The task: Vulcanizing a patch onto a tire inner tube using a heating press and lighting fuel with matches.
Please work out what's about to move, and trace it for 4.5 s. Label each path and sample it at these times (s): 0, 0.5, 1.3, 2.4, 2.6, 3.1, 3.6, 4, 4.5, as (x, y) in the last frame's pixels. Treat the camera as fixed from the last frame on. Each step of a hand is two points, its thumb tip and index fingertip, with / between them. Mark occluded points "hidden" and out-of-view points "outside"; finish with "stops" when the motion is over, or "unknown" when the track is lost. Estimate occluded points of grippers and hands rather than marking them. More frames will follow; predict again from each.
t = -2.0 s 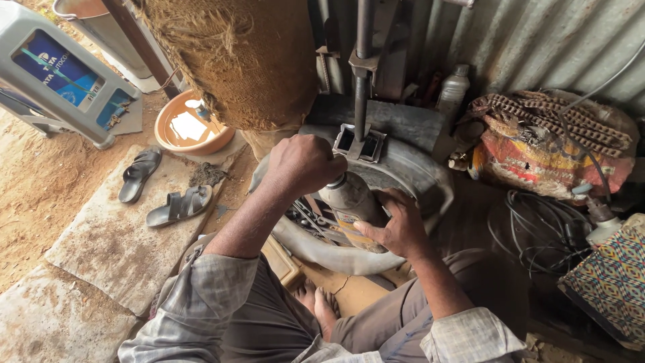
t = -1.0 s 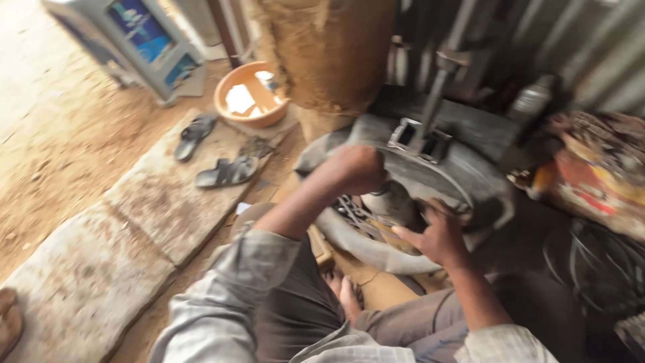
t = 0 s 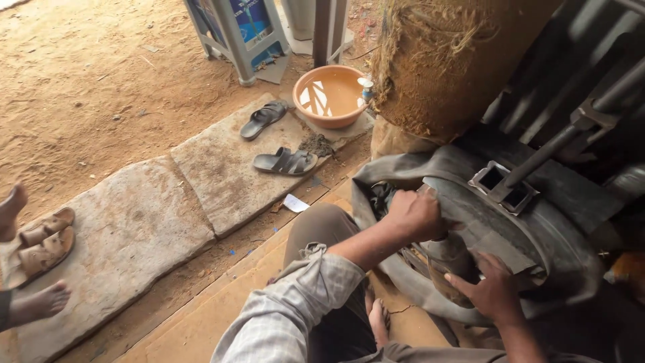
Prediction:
grimy plastic bottle with yellow label: (450, 260) (449, 261) (442, 262) (447, 291) (453, 286) (455, 286) outside outside hidden
left hand: (453, 232)/(431, 217) (444, 238)/(437, 216) (448, 237)/(418, 231) (443, 255)/(451, 237) (469, 246)/(441, 234) (466, 242)/(440, 231) (458, 248)/(462, 208) (445, 270)/(453, 234) (440, 265)/(448, 232)
right hand: (448, 277)/(469, 252) (447, 282)/(467, 255) (444, 283)/(464, 254) (452, 302)/(455, 273) (455, 296)/(458, 269) (455, 300)/(459, 270) outside outside (615, 174)/(635, 162)

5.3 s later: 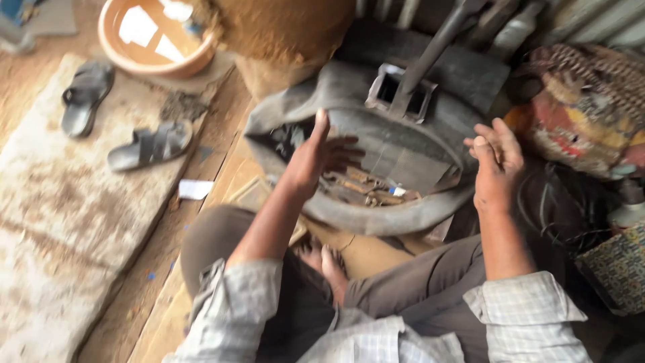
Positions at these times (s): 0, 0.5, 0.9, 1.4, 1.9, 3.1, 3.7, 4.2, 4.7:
dark dirty rag: hidden (284, 138) (284, 138) (284, 138) hidden (80, 104) (281, 195) (350, 198) (350, 202)
left hand: (319, 111)/(355, 138) (225, 117)/(235, 129) (301, 156)/(296, 152) (307, 154)/(306, 153) (260, 136)/(259, 143) (50, 88)/(25, 84) (263, 172)/(262, 176) (347, 196)/(355, 200) (351, 206)/(351, 203)
right hand: (481, 141)/(497, 120) (374, 212)/(371, 196) (376, 226)/(376, 209) (374, 229)/(375, 214) (388, 230)/(387, 215) (399, 234)/(400, 219) (326, 206)/(326, 190) (356, 195)/(348, 188) (360, 188)/(349, 193)

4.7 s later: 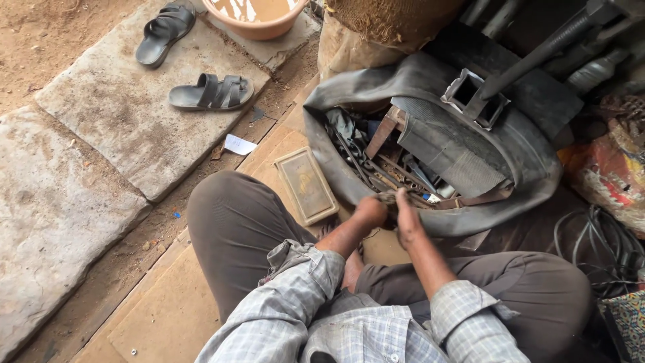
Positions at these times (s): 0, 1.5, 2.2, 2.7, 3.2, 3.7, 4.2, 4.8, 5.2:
dark dirty rag: (389, 202) (341, 116) stops
left hand: (388, 206)/(388, 203) (360, 143)/(359, 149) (374, 174)/(365, 169) (375, 170)/(369, 165) (375, 170)/(370, 165) (374, 173)/(369, 170) (377, 179)/(372, 173) (383, 176)/(373, 170) (382, 172)/(375, 170)
right hand: (404, 190)/(389, 193) (383, 205)/(393, 199) (417, 195)/(423, 200) (409, 169)/(407, 177) (418, 191)/(418, 186) (441, 189)/(446, 186) (436, 169)/(443, 166) (437, 164)/(445, 161) (424, 186)/(430, 190)

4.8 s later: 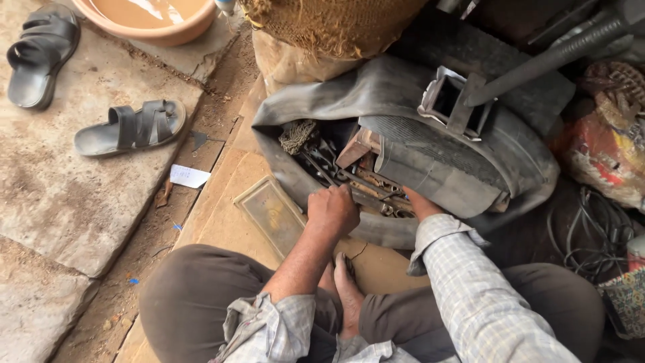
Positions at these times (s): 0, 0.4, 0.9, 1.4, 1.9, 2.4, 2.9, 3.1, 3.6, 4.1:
rectangular metal plate with a hole: hidden (390, 194) (374, 206) (346, 148) (368, 91) (392, 75) (393, 78) (393, 82) (397, 91) (394, 91)
left hand: (353, 205)/(340, 198) (351, 199)/(342, 196) (372, 187)/(358, 200) (356, 148)/(326, 152) (383, 84)/(360, 91) (393, 69)/(382, 76) (396, 92)/(384, 83) (394, 95)/(383, 86) (385, 134)/(374, 115) (420, 172)/(406, 159)
right hand: (406, 156)/(414, 150) (398, 188)/(405, 189) (381, 209)/(368, 210) (364, 215)/(360, 216) (359, 226)/(357, 224) (359, 232)/(355, 230) (357, 232)/(354, 229) (359, 232)/(363, 225) (387, 171)/(400, 157) (390, 170)/(391, 163)

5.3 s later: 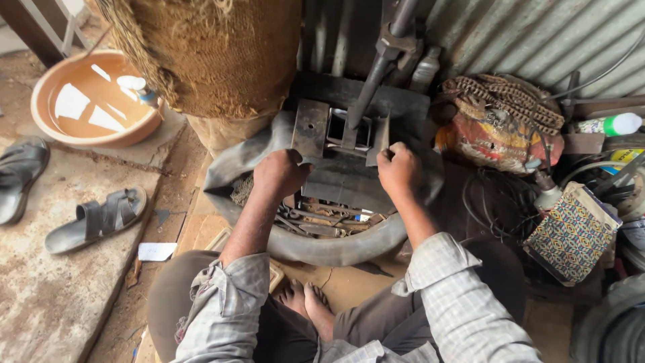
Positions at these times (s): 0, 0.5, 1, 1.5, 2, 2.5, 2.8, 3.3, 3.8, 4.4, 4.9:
bent angle metal plate: (380, 139) (395, 135) (387, 135) (384, 133) (382, 132) (365, 129) (370, 137) stops
small yellowish box with hinged lid: (224, 245) (224, 245) (224, 245) (224, 245) (224, 245) (224, 245) (240, 265) (248, 260) (250, 248) (247, 250) (238, 267)
small matchbox: hidden hidden hidden hidden hidden hidden hidden (254, 290) hidden hidden (190, 239)
left hand: (312, 168)/(299, 165) (357, 182)/(356, 148) (375, 191)/(362, 153) (374, 199)/(365, 153) (356, 195)/(351, 168) (226, 219)/(208, 209) (230, 280)/(226, 282) (231, 247)/(239, 251) (266, 275)/(264, 276) (261, 270)/(255, 273) (183, 238)/(183, 232)
right hand: (384, 150)/(389, 152) (402, 148)/(400, 153) (393, 145)/(392, 149) (389, 142)/(391, 146) (386, 149)/(390, 153) (376, 146)/(378, 151) (295, 248)/(296, 241) (306, 272)/(304, 252) (306, 272)/(306, 256) (299, 253)/(301, 247) (286, 257)/(285, 257)

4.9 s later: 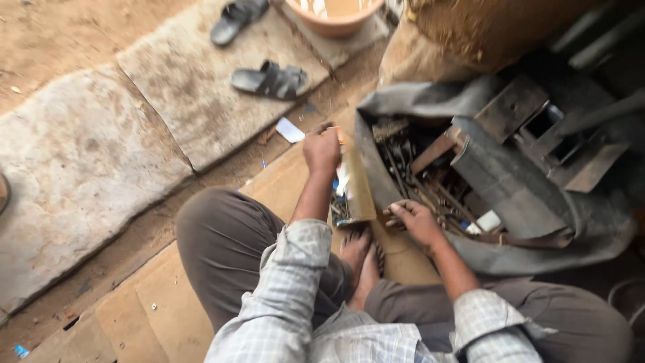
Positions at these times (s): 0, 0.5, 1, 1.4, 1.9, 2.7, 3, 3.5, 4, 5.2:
small matchbox: (338, 136) (452, 189) (470, 195) (462, 188) (456, 187) (471, 182) (462, 183) (456, 188) stops
left hand: (334, 132)/(333, 127) (454, 184)/(447, 178) (477, 178)/(461, 181) (465, 171)/(455, 175) (464, 168)/(462, 178) (477, 159)/(473, 173) (471, 161)/(469, 175) (470, 166)/(466, 180) (471, 166)/(473, 193) (474, 169)/(474, 189)
right hand: (396, 208)/(392, 208) (444, 206)/(456, 188) (471, 199)/(482, 194) (469, 196)/(477, 193) (459, 199)/(466, 197) (463, 198)/(471, 194) (455, 199)/(463, 200) (466, 201)/(467, 191) (469, 196)/(474, 194) (503, 210)/(502, 200)

